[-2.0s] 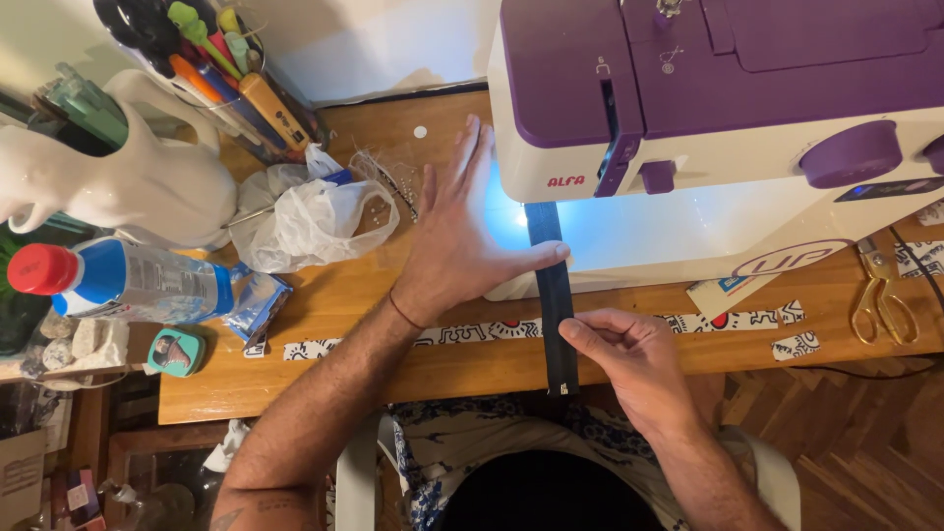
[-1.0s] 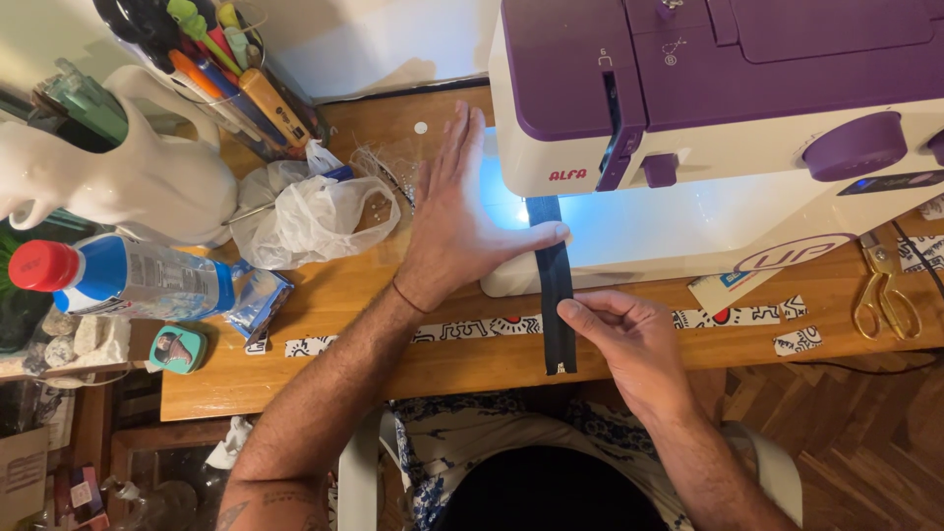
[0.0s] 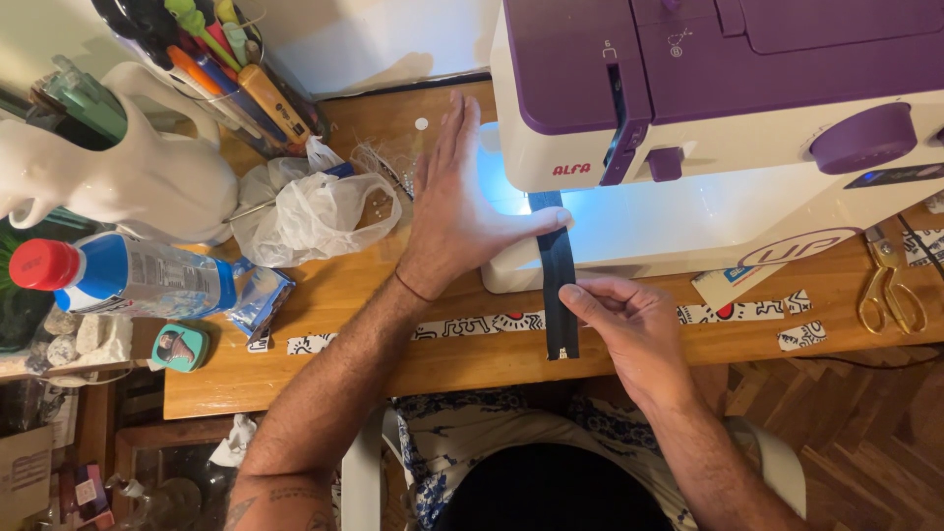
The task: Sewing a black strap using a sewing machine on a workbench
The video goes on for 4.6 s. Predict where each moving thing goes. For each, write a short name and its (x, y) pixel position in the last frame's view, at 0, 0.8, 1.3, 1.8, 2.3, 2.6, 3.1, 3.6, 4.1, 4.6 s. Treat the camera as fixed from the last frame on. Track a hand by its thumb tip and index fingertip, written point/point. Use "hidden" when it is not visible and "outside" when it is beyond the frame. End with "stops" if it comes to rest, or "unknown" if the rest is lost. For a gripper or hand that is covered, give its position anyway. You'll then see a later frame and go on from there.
black strap: (558, 268) (553, 254) (555, 251) (553, 250) (549, 245) (548, 243) (547, 235) stops
left hand: (568, 217)/(465, 99) (560, 271)/(510, 308) (583, 293)/(529, 333) (567, 302)/(519, 341) (558, 290)/(512, 327) (554, 282)/(509, 321) (556, 273)/(511, 312) (552, 266)/(510, 305) (539, 280)/(507, 308) (556, 283)/(519, 311)
right hand: (565, 296)/(568, 282) (566, 324)/(565, 311) (575, 322)/(570, 310) (575, 315)/(571, 304) (566, 305)/(565, 292) (563, 300)/(563, 285) (565, 290)/(567, 275) (564, 282)/(567, 266) stops

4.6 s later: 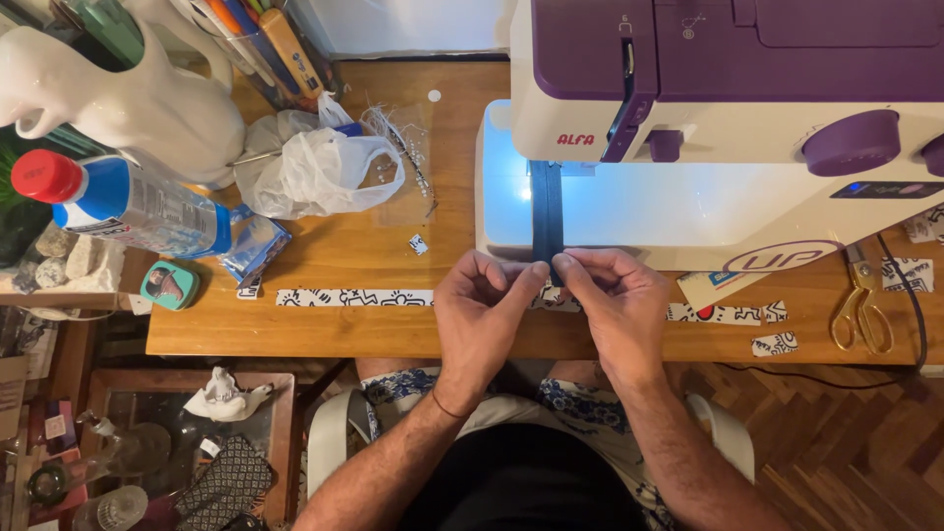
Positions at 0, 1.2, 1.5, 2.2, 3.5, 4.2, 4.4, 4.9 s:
black strap: (547, 218) (547, 217) (545, 216) (545, 203) (542, 199) stops
left hand: (548, 264)/(510, 287) (551, 253)/(499, 284) (534, 252)/(489, 270) (560, 316)/(562, 227) (568, 314)/(560, 214) (570, 321)/(555, 213) (567, 320)/(553, 209) (566, 310)/(555, 203)
right hand: (558, 261)/(565, 249) (558, 271)/(549, 268) (555, 270)/(550, 270) (563, 271)/(551, 262) (555, 263)/(551, 246) (549, 265)/(550, 235) stops

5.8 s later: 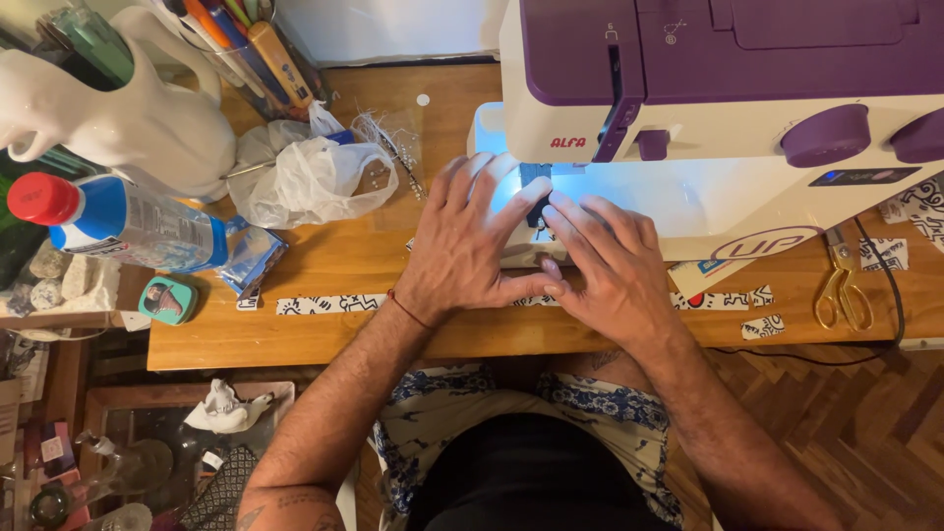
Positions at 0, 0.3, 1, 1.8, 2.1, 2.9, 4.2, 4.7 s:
left hand: (561, 296)/(548, 187) (560, 295)/(546, 184) (547, 317)/(536, 214) (554, 308)/(526, 213) (554, 307)/(527, 211) (555, 326)/(540, 220) (552, 316)/(537, 199) (559, 310)/(535, 195)
right hand: (544, 259)/(544, 212) (546, 258)/(544, 209) (544, 255)/(539, 204) (543, 256)/(539, 198) (541, 255)/(537, 196) (544, 255)/(539, 189) (587, 253)/(600, 209) (612, 228)/(674, 158)

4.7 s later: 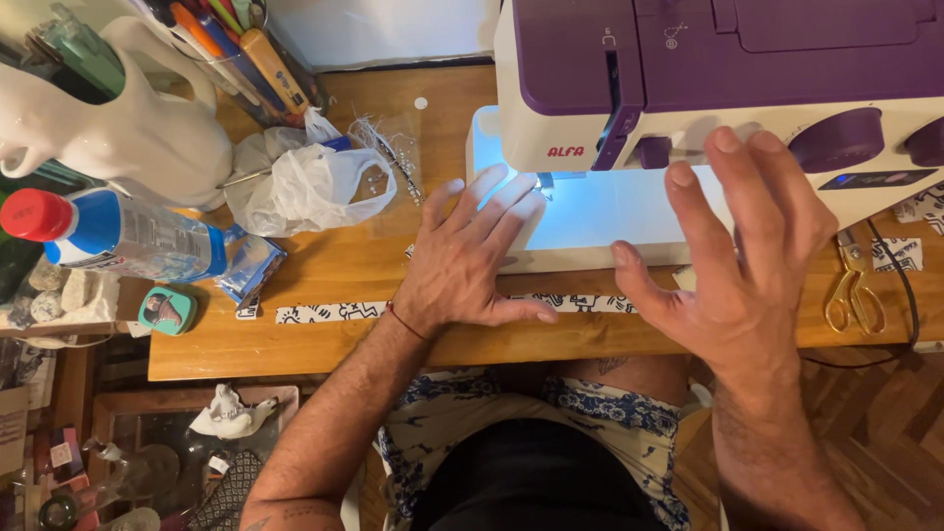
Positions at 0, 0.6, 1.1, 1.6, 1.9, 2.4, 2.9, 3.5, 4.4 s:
black strap: (543, 180) (545, 178) hidden hidden hidden hidden hidden hidden (494, 54)
left hand: (561, 320)/(536, 202) (566, 317)/(538, 193) (568, 310)/(541, 187) (570, 306)/(540, 184) (571, 302)/(539, 181) (575, 298)/(538, 175) (576, 304)/(542, 181) (573, 298)/(540, 173) (573, 298)/(537, 168)
right hand: (615, 237)/(680, 167) (617, 228)/(659, 162) (615, 225)/(671, 155) (620, 221)/(661, 154) (648, 216)/(662, 157) (681, 229)/(652, 160) (655, 223)/(668, 157) stops

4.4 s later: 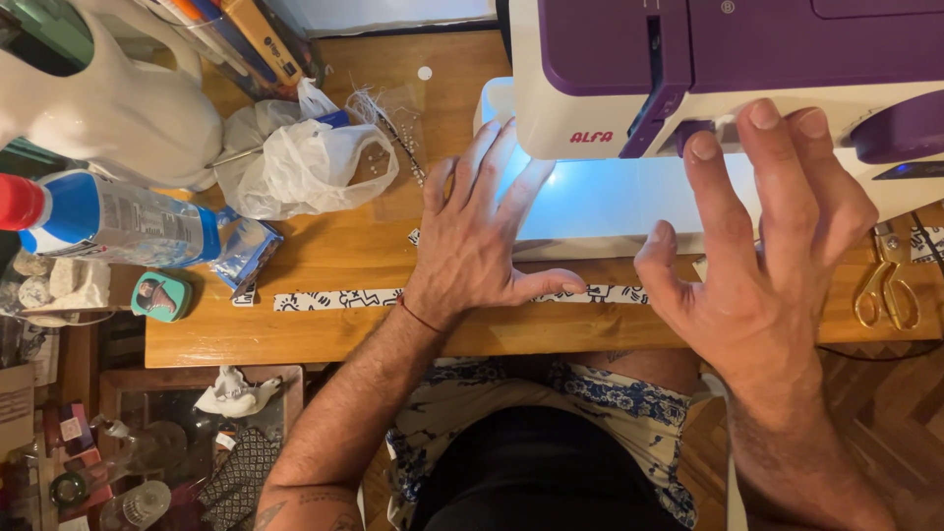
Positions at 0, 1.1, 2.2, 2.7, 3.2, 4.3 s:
black strap: (503, 18) (502, 38) (502, 42) (504, 40) (504, 40) (448, 51)
left hand: (584, 294)/(548, 150) (584, 297)/(545, 153) (582, 293)/(545, 158) (577, 285)/(523, 143) (577, 220)/(541, 90) (574, 231)/(514, 105)
right hand: (685, 217)/(701, 143) (672, 219)/(701, 146) (678, 215)/(706, 145) (681, 261)/(694, 227) (656, 229)/(657, 194) (668, 151)/(661, 121)

